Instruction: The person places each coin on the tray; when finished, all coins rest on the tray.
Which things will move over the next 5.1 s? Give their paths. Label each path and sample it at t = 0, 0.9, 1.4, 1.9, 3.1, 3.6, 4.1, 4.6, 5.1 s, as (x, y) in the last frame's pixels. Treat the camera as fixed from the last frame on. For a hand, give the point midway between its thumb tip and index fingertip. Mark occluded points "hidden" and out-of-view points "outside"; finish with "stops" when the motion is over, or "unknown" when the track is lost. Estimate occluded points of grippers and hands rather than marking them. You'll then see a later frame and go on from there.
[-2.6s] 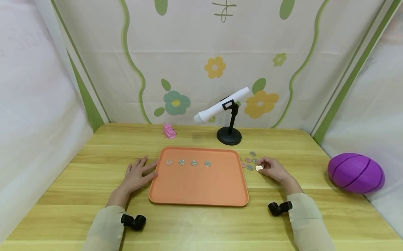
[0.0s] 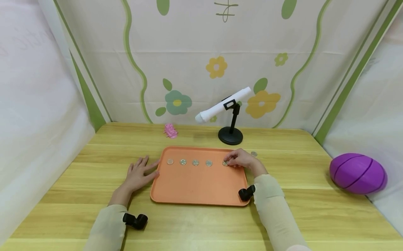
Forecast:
silver coin: (257, 161) (257, 161) (257, 161) (256, 160) (258, 162) (258, 161) (258, 161) (250, 155) (218, 146)
right hand: (226, 163) (244, 153) (260, 157) (258, 160) (259, 162) (258, 163) (258, 162) (250, 154) (218, 145)

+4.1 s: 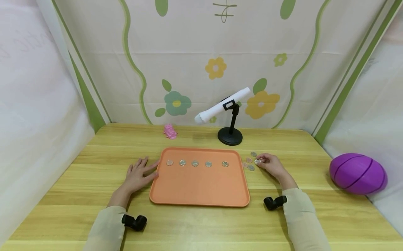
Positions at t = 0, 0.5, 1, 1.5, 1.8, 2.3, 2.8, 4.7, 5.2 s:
silver coin: (258, 161) (250, 156) (218, 146) (182, 157) (170, 170) (167, 179) stops
right hand: (258, 162) (249, 155) (218, 145) (182, 156) (170, 169) (165, 178) (164, 180) (249, 158) (253, 165)

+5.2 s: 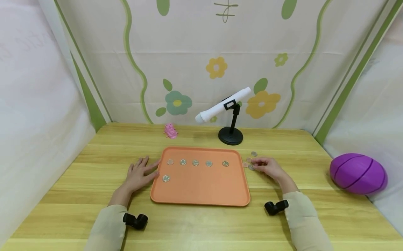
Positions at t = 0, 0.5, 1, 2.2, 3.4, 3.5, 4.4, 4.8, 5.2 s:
silver coin: (251, 167) (251, 167) (253, 167) (234, 150) (181, 174) (181, 175) (179, 177) stops
right hand: (253, 165) (252, 167) (253, 167) (236, 149) (180, 174) (180, 175) (181, 173) (206, 157) (235, 152)

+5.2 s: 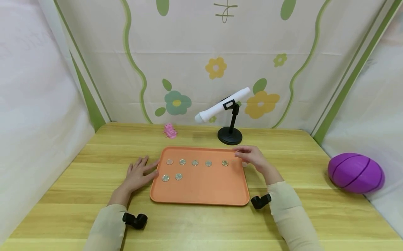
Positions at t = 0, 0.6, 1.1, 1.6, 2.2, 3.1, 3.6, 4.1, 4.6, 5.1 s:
copper coin: (244, 165) (244, 165) (244, 165) (246, 165) (246, 165) (247, 161) (226, 155) (201, 165) (197, 172) (195, 174)
right hand: (235, 152) (247, 159) (245, 163) (245, 166) (247, 167) (247, 161) (226, 155) (201, 164) (195, 172) (191, 174)

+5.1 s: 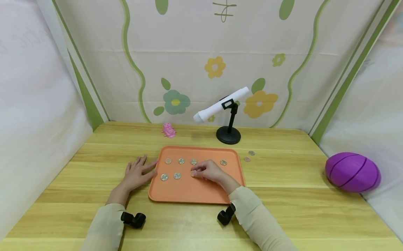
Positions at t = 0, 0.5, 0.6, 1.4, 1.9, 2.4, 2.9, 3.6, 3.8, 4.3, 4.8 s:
copper coin: (247, 159) (247, 159) (247, 159) (247, 159) (247, 159) (247, 159) (248, 160) (249, 159) (248, 159) (244, 156) (223, 160)
right hand: (190, 173) (189, 173) (190, 173) (227, 154) (248, 154) (249, 156) (248, 158) (249, 161) (249, 160) (243, 156) (224, 160)

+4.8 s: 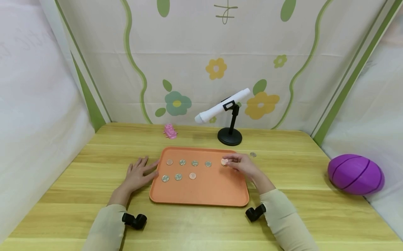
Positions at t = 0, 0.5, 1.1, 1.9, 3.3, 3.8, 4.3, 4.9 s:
copper coin: (224, 162) (208, 173) (206, 178) stops
right hand: (225, 161) (209, 173) (205, 178) (217, 169) (257, 152) (255, 154) (254, 157) (250, 158)

